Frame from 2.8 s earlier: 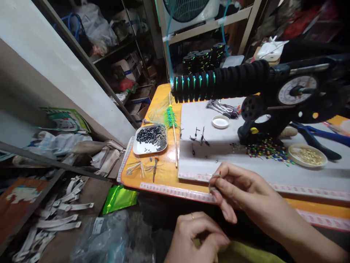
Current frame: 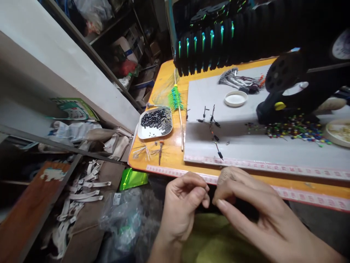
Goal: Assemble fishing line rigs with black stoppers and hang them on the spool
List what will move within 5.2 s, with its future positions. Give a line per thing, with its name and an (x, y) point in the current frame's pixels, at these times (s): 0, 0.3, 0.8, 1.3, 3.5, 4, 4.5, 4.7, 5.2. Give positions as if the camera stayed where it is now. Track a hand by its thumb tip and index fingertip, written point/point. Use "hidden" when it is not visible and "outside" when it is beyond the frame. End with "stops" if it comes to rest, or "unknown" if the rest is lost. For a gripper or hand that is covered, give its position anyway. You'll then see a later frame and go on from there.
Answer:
fishing line rig with black fitting: (220, 154) (210, 153) (215, 157) (214, 159) hidden hidden (215, 149) (217, 150) (210, 152)
small dark stopper bead: (208, 193) (212, 196) (216, 199) (217, 201) hidden hidden hidden hidden hidden
tiny brass fitting: hidden hidden hidden hidden hidden outside (347, 148) (292, 188) (250, 203)
left hand: (207, 189)/(206, 189) (214, 196)/(207, 181) (217, 201)/(209, 183) (219, 202)/(210, 183) unknown
right hand: (219, 201)/(221, 212) (221, 204)/(234, 224) (226, 213)/(226, 224) (229, 214)/(222, 223) (345, 126)/(330, 129) outside outside (291, 192)/(305, 180) (253, 200)/(255, 189)

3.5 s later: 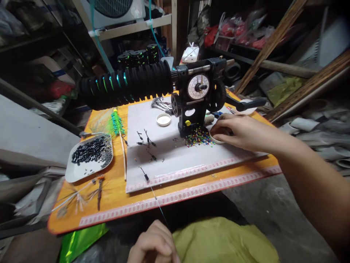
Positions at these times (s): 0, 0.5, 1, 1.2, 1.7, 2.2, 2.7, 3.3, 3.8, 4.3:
fishing line rig with black fitting: hidden hidden (146, 175) (147, 176) (142, 179) (142, 178) (140, 175) (146, 183) (150, 189) (154, 186)
tiny brass fitting: hidden (222, 132) (214, 151) (197, 191) (176, 219) (177, 226) (171, 231) (171, 232) (172, 233) hidden
right hand: (216, 134)/(213, 136) (224, 129)/(223, 132) (215, 152)/(215, 144) (196, 195)/(202, 181) (176, 215)/(180, 202) (183, 226)/(176, 215) (172, 226)/(167, 232) (180, 232)/(182, 242) (173, 228)/(178, 218) (171, 215)/(174, 213)

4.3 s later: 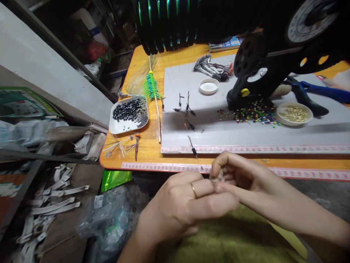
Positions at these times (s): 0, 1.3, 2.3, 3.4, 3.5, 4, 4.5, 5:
fishing line rig with black fitting: (194, 151) (195, 154) (180, 153) (176, 150) (175, 150) (181, 150) (181, 147) (178, 151)
left hand: (210, 199)/(237, 204) (215, 176)/(223, 173) (194, 170)/(199, 175) (194, 167)/(199, 170) (195, 166)/(200, 168) (201, 168)/(205, 172) (195, 160)/(196, 164) (196, 168)/(202, 166)
right hand: (213, 181)/(214, 181) (227, 175)/(237, 173) (224, 174)/(215, 173) (227, 170)/(236, 162) (219, 172)/(218, 173) (214, 173)/(216, 167) (207, 163)/(204, 164) (207, 165)/(206, 169)

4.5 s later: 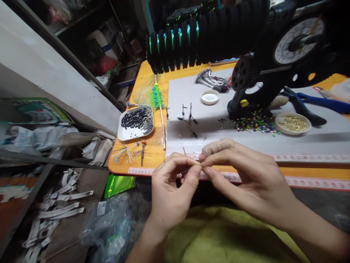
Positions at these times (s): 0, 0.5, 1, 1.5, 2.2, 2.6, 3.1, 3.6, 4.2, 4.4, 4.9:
fishing line rig with black fitting: (185, 154) (182, 158) (189, 153) (186, 157) (186, 156) (189, 156) (186, 158) (192, 156) (199, 147) (209, 138) (209, 143)
tiny brass fitting: hidden hidden hidden (204, 170) (203, 173) (202, 175) (207, 178) (210, 174) hidden hidden hidden
left hand: (198, 166)/(199, 170) (199, 174)/(205, 171) (201, 170)/(198, 173) (199, 171)/(199, 172) (199, 176)/(204, 173) (195, 172)/(199, 177) (200, 175)/(202, 180) (205, 174)/(208, 176) (211, 163)/(220, 158) (210, 157)/(216, 157) (211, 157)/(215, 158)
right hand: (209, 169)/(206, 170) (209, 171)/(208, 174) (207, 171)/(203, 172) (209, 169)/(205, 169) (213, 170)/(210, 175) (208, 173)/(203, 177) (213, 179)/(206, 171) (217, 176)/(213, 177) (232, 160)/(230, 161) (232, 160)/(230, 159) (235, 161)/(234, 160)

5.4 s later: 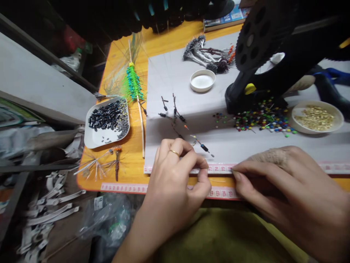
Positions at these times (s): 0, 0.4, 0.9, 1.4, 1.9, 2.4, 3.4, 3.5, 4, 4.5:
fishing line rig with black fitting: (205, 148) (219, 148) (216, 149) (209, 146) (190, 189) (179, 185) (193, 173) (171, 184) (185, 183) (180, 198)
tiny brass fitting: hidden hidden hidden hidden (241, 250) (235, 256) hidden hidden hidden hidden
left hand: (198, 169)/(205, 172) (196, 167)/(205, 170) (197, 167)/(204, 170) (200, 169)/(206, 172) (206, 229)/(233, 206) (208, 198)/(211, 203) (220, 223)/(240, 238) (217, 221)/(235, 232) (217, 226)/(235, 240) (213, 218)/(218, 224)
right hand: (235, 174)/(232, 172) (246, 172)/(245, 172) (245, 174)/(243, 172) (255, 179)/(251, 178) (237, 246)/(247, 260) (235, 260)/outside (235, 232)/(237, 231) (235, 236)/(239, 222) (253, 241)/(252, 252) (252, 261)/outside

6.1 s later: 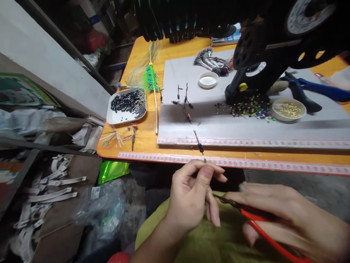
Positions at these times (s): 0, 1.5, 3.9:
fishing line rig with black fitting: (200, 147) (189, 150) hidden
left hand: (210, 164)/(221, 176) (201, 189)/(213, 203) (102, 114)/(110, 111)
right hand: (238, 214)/(227, 192) (221, 154)/(206, 140) unknown

